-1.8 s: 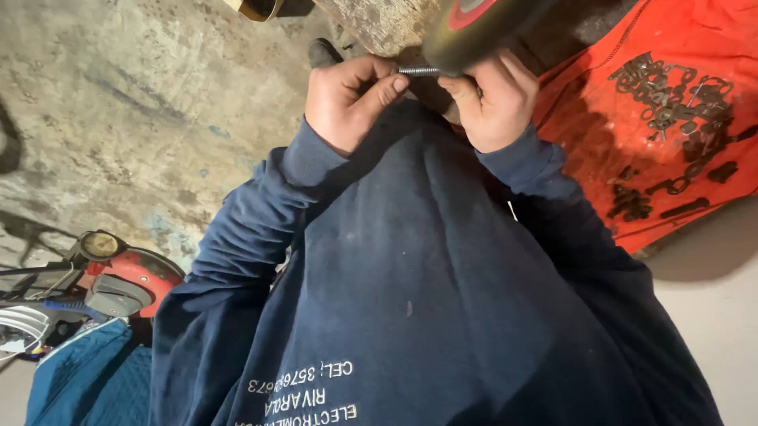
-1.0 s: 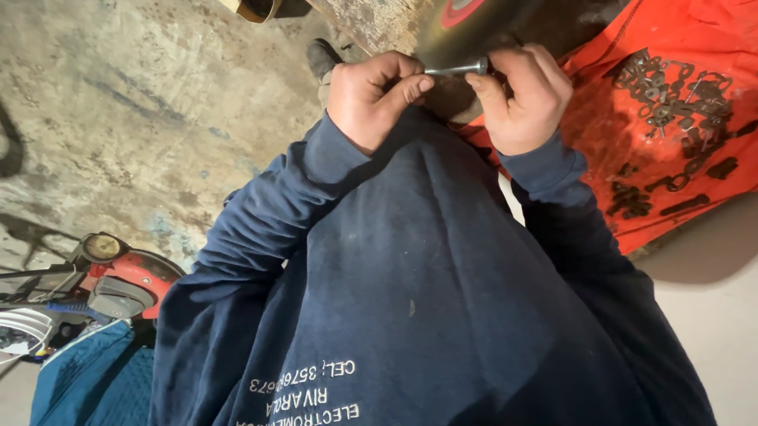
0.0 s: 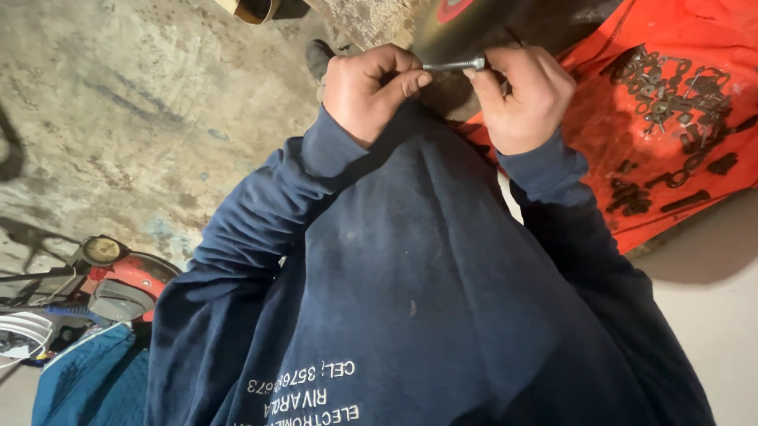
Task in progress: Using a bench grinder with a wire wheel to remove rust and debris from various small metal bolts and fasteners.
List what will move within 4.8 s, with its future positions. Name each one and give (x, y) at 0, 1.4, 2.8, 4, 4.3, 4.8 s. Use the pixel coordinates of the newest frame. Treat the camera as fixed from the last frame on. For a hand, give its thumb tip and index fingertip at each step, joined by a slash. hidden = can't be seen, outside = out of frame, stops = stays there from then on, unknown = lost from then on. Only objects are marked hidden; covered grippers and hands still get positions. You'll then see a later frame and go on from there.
silver hex bolt: (454, 65) (428, 70) (431, 71) (435, 66) (442, 70) (428, 80)
left hand: (425, 75)/(414, 73) (399, 80)/(402, 77) (401, 76)/(401, 84) (408, 70)/(406, 75) (413, 71)/(414, 73) (414, 84)/(417, 70)
right hand: (475, 65)/(487, 59) (465, 60)/(455, 76) (465, 66)/(448, 82) (471, 67)/(451, 88) (464, 78)/(453, 68) (426, 93)/(429, 80)

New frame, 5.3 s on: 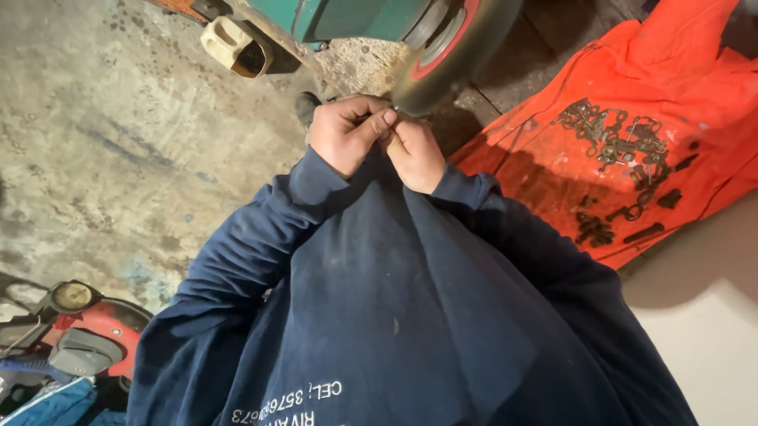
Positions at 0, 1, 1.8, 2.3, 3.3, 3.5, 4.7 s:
silver hex bolt: (394, 111) (581, 3) hidden hidden hidden hidden hidden
large hex nut: hidden hidden hidden hidden (526, 209) (465, 189) (402, 131)
left hand: (391, 114)/(391, 111) (392, 170)/(396, 156) (384, 153)/(382, 154) (475, 229)/(478, 220) (516, 221)/(524, 202) (464, 201)/(465, 192) (396, 143)/(394, 134)
right hand: (380, 125)/(379, 128) (578, 17)/(594, 17) (589, 150)/(592, 150) (589, 143)/(603, 135) (533, 212)/(519, 204) (467, 184)/(459, 176) (409, 135)/(409, 137)

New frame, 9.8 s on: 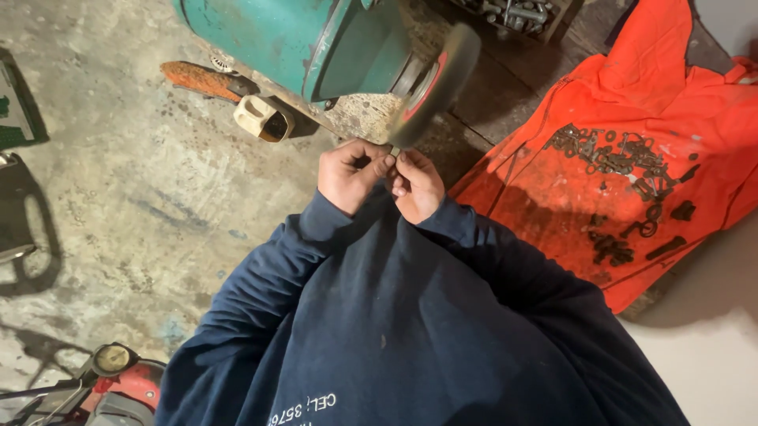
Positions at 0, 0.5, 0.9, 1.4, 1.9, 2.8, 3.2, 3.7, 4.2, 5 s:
large hex nut: (394, 151) (388, 153) (393, 154) (393, 148) (394, 150) (387, 149) (394, 150) (394, 148) (396, 147) (384, 165)
left hand: (389, 159)/(384, 158) (379, 161)/(379, 159) (386, 161)/(381, 155) (388, 154)/(384, 154) (387, 156)/(384, 158) (382, 159)/(377, 138) (387, 150)/(387, 148) (387, 148)/(385, 149) (390, 152)/(390, 151) (378, 174)/(381, 149)
right hand: (403, 153)/(400, 159) (396, 155)/(388, 157) (402, 154)/(397, 161) (402, 151)/(399, 157) (402, 150)/(395, 159) (396, 155)/(380, 155) (405, 153)/(394, 156) (402, 153)/(397, 158) (405, 155)/(397, 162) (393, 174)/(381, 166)

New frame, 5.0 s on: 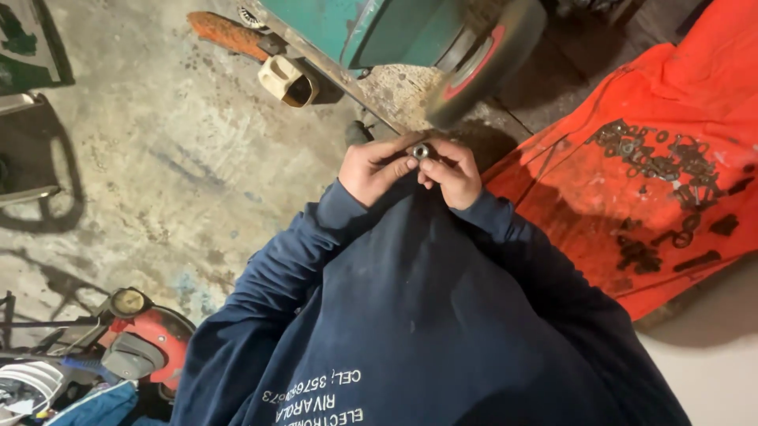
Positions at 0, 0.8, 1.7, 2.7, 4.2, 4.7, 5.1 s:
large hex nut: (419, 151) (426, 139) (421, 134) (422, 136) hidden hidden hidden
left hand: (413, 161)/(419, 135) (411, 147)/(418, 134) (414, 135)/(413, 132) (417, 137)/(414, 136) (384, 194)/(383, 199) (417, 195)/(398, 206) (485, 251)/(490, 239)
right hand: (426, 161)/(415, 151) (423, 147)/(419, 141) stops

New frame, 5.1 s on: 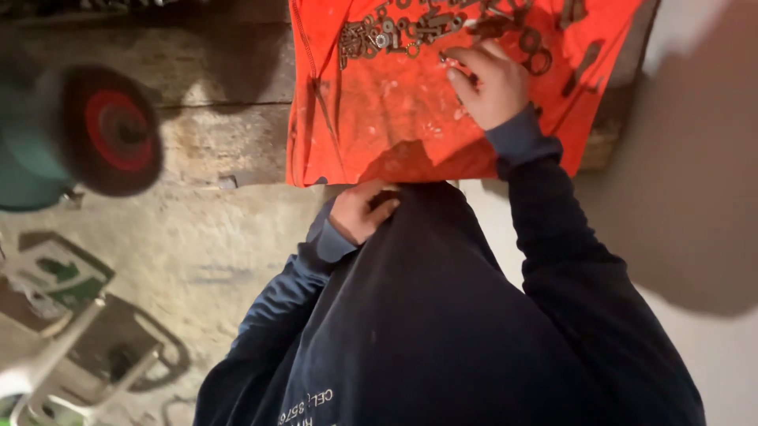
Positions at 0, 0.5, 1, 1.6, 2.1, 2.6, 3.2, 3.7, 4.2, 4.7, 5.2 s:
thin rusty bolt: hidden hidden (432, 119) (417, 150) (414, 167) (411, 206) (400, 196) (395, 193) (391, 188) (391, 196) (386, 194)
small hex nut: hidden hidden (416, 128) (399, 155) hidden hidden hidden (378, 195) hidden hidden hidden
left hand: (391, 202)/(392, 188) (408, 199)/(406, 187) (405, 158)/(395, 130) (404, 164)/(394, 148) (397, 180)/(391, 164) (389, 219)/(397, 200) (392, 203)/(385, 207) (379, 196)/(374, 199) (372, 192)/(378, 207) (368, 197)/(378, 219) (350, 190)/(370, 228)
right hand: (454, 68)/(451, 51) (443, 62)/(448, 56) (446, 111)/(444, 100) (440, 143)/(433, 137) (427, 149)/(430, 165) (421, 199)/(431, 222) (406, 194)/(410, 191) (410, 195)/(410, 193) (400, 200)/(401, 182) (398, 199)/(397, 180) (394, 191)/(395, 184)

